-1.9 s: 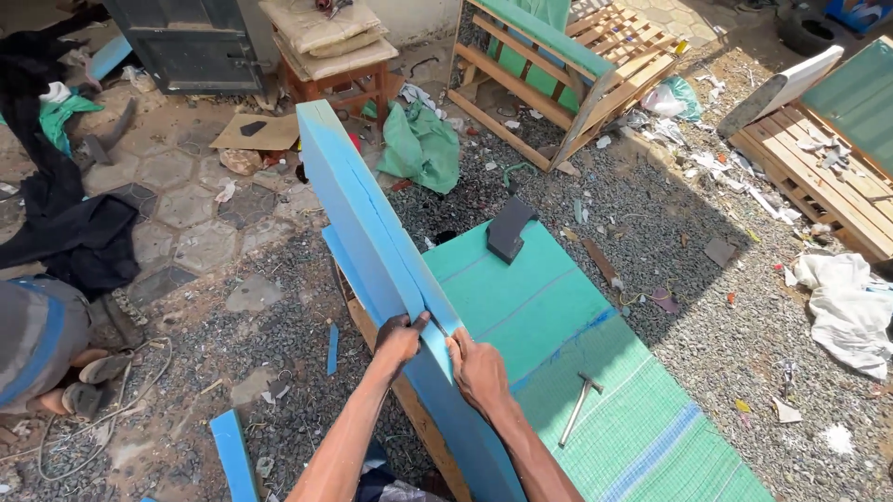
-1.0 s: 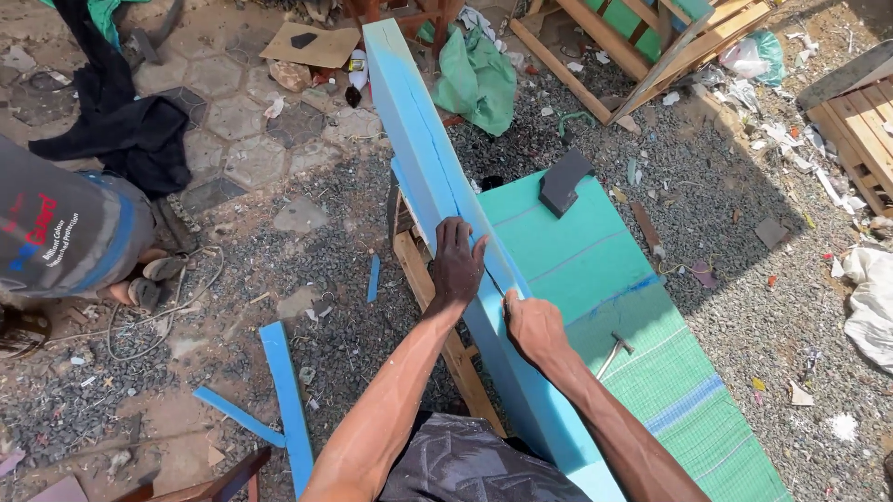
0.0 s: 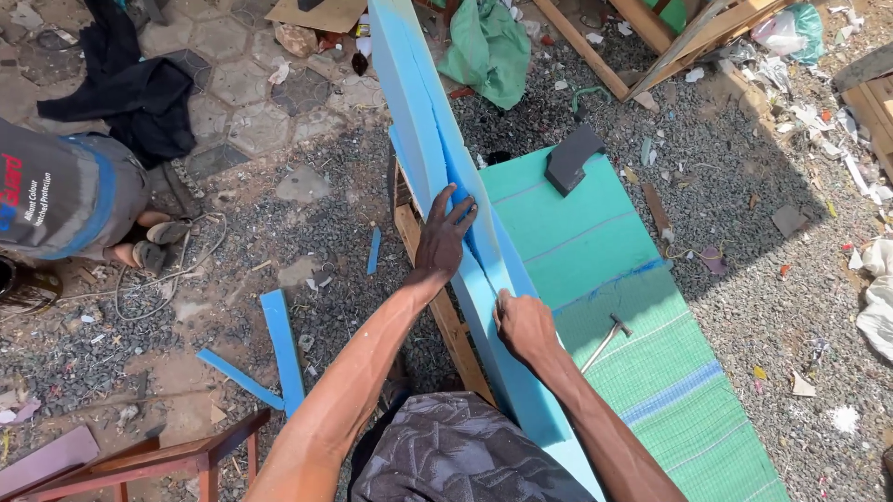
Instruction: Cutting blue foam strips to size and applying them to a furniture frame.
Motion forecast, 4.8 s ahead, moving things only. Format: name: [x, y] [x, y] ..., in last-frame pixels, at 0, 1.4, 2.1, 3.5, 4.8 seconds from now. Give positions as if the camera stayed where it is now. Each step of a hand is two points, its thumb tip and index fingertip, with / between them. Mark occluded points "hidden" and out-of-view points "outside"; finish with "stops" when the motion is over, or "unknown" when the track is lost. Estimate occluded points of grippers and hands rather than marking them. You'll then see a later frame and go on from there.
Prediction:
large blue foam slab: [460, 223] [481, 255] [458, 247] [479, 259] [485, 270]
long knife: [495, 297] [541, 366] [523, 365] [535, 425] [528, 438]
left hand: [457, 225]/[480, 209] [475, 222]/[484, 201] [505, 327]/[512, 308] [493, 324]/[528, 311] [489, 319]/[531, 307]
right hand: [507, 311]/[507, 306] [546, 376]/[554, 379] [538, 399]/[540, 396] [546, 445]/[544, 461] [531, 458]/[536, 458]

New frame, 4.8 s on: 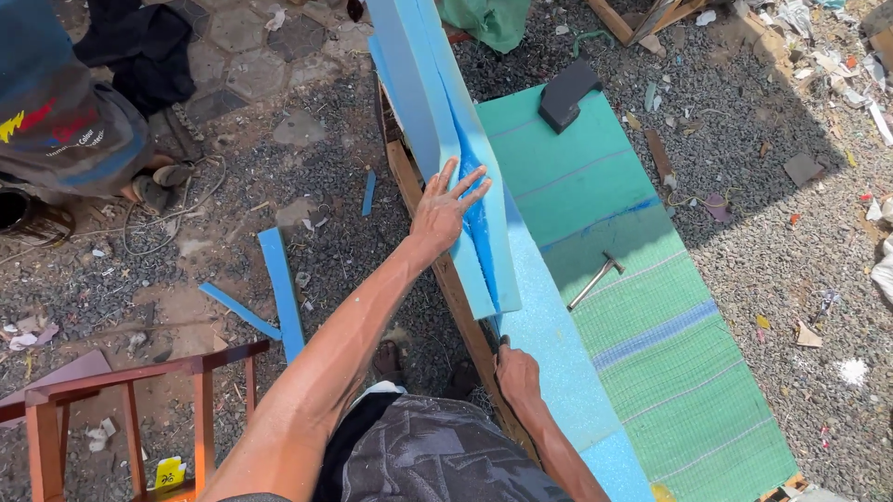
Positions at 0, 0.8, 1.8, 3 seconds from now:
large blue foam slab: [446, 146] [444, 152] [450, 144] [425, 114]
long knife: [500, 336] [493, 331] [488, 349] [618, 251]
right hand: [502, 354]/[507, 355] [491, 343]/[496, 357] [489, 370]/[490, 380] [538, 263]/[531, 274]

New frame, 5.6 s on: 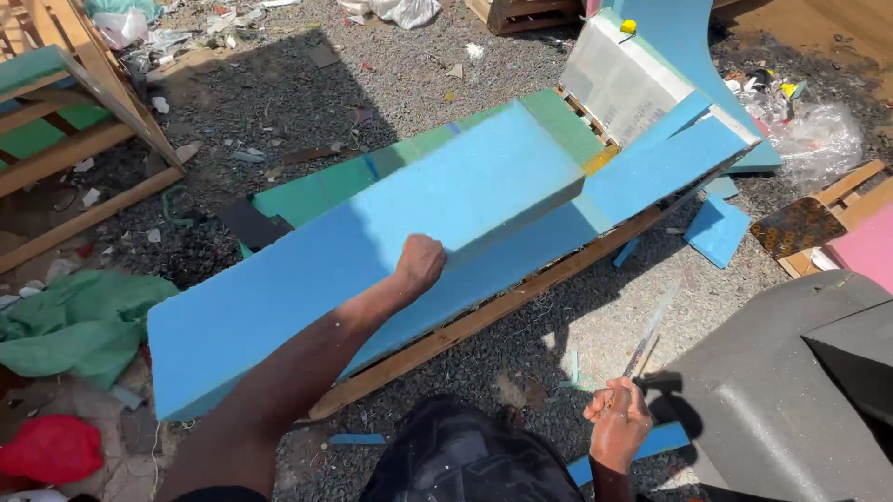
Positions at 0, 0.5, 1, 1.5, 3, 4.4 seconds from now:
large blue foam slab: [370, 251] [358, 308] [354, 306] [395, 289] [477, 231] [467, 240]
long knife: [643, 346] [642, 337] [630, 323] [641, 245] [569, 239] [564, 280]
left hand: [418, 253]/[432, 264] [447, 302]/[445, 312] [438, 299]/[437, 306] [503, 249]/[489, 259] [533, 221]/[534, 234] [537, 213]/[529, 231]
right hand: [626, 380]/[604, 388] [632, 383]/[610, 397] [630, 362]/[615, 380] [652, 273]/[635, 279] [585, 245]/[584, 258] [577, 291]/[576, 305]

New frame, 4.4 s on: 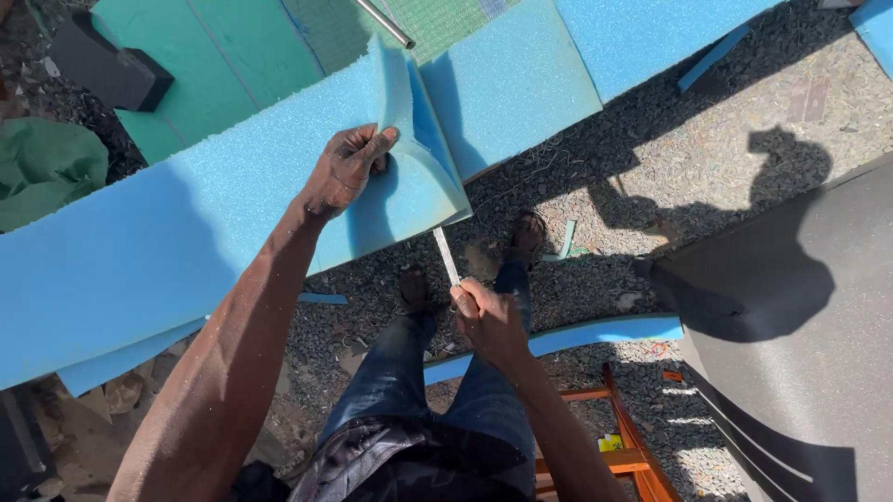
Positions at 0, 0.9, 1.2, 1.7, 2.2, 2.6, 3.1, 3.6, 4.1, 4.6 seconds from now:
large blue foam slab: [209, 230] [255, 214] [249, 206] [262, 209] [250, 213] [237, 217] [237, 223] [261, 238] [247, 227] [244, 309]
long knife: [446, 257] [401, 142] [419, 253] [408, 267] [392, 274] [380, 287] [372, 294] [368, 291] stops
left hand: [395, 125]/[382, 164] [356, 145]/[353, 160] [336, 146]/[331, 136] [329, 145]/[348, 127] [308, 143]/[329, 125] [303, 148]/[309, 117] [282, 156]/[290, 109] [255, 160]/[263, 177] [460, 236]/[471, 209] [360, 199]/[307, 218]
right hand: [457, 286]/[457, 304] [420, 238]/[423, 246] [425, 286]/[417, 291] [417, 317]/[413, 300] [398, 319]/[394, 311] [388, 328]/[387, 314] [381, 330]/[380, 327] [375, 320]/[373, 322] [376, 328]/[374, 319] [376, 320]/[376, 320]

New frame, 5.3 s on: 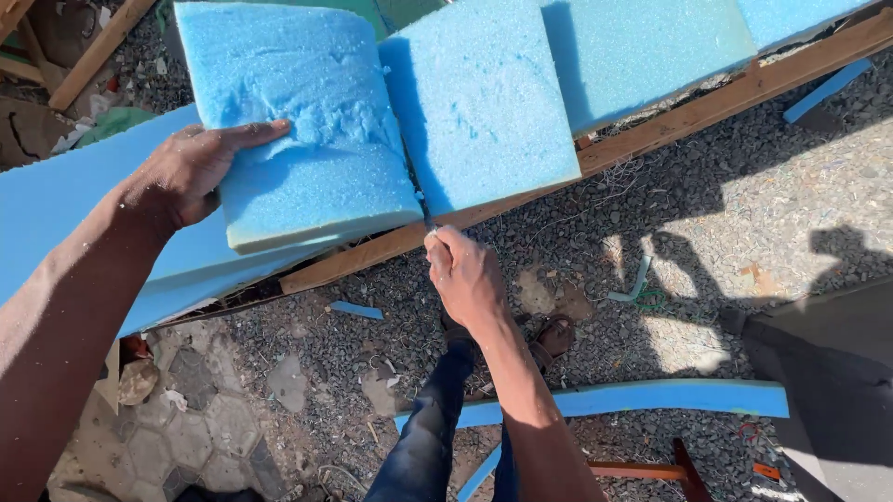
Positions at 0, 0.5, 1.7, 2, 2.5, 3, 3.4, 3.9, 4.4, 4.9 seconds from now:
large blue foam slab: [237, 188] [212, 190] [163, 181] [171, 190] [174, 188] [143, 188] [209, 188] [182, 223] [169, 230] [146, 229]
long knife: [427, 222] [409, 242] [362, 247] [330, 261] [308, 275] [286, 286] [260, 305] [282, 274] [250, 247] [231, 311]
left hand: [287, 125]/[275, 141] [256, 132]/[268, 130] [201, 131]/[227, 134] [189, 138]/[218, 131] [180, 135]/[214, 128] [138, 140]/[184, 132] [294, 249]/[236, 162] [239, 208]/[210, 175] [204, 212]/[216, 183] [185, 208]/[192, 175]
right hand: [433, 245]/[439, 261] [412, 258]/[415, 272] [374, 281]/[367, 301] [338, 290]/[336, 314] [315, 314]/[311, 322] [281, 333]/[290, 334] [254, 335]/[258, 352] [276, 331]/[279, 339] [254, 279]/[264, 301] [229, 330]/[234, 348]

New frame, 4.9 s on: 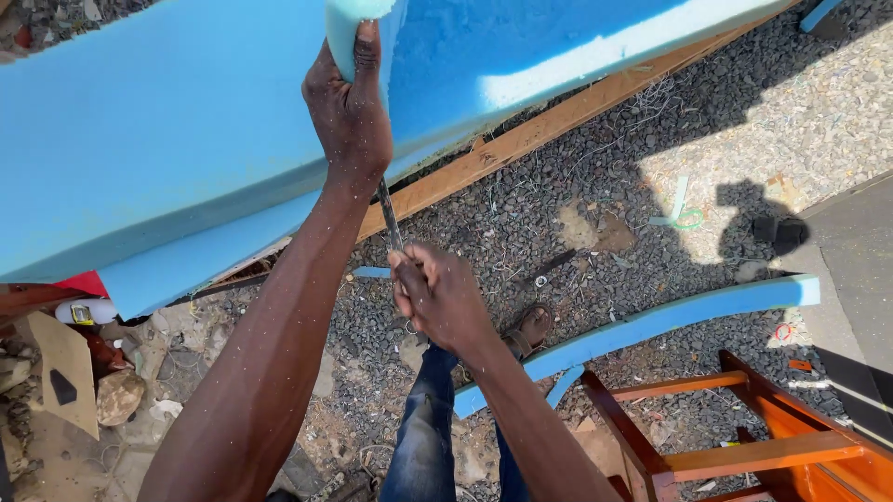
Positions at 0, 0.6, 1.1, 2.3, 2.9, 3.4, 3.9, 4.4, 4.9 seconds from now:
large blue foam slab: [300, 91] [334, 69] [325, 59] [260, 89] [298, 65] [273, 66] [266, 107] [252, 93] [233, 82]
long knife: [389, 219] [331, 237] [323, 207] [286, 196] [255, 243] [271, 195] [261, 222] [227, 269] [219, 308]
left hand: [375, 45]/[368, 5] [389, 52]/outside [301, 116]/[283, 67] [239, 104]/[224, 54] [264, 195]/[198, 88] [239, 111]/[220, 65] [224, 110]/[221, 67] [191, 101]/[200, 62] [136, 66]/[176, 46]
right hand: [393, 242]/[395, 268] [332, 293]/[334, 315] [332, 285]/[328, 302] [267, 215]/[264, 238] [248, 286]/[252, 301] [279, 260]/[277, 284] [256, 238]/[260, 271] [220, 288]/[225, 321] [216, 372]/[219, 391]

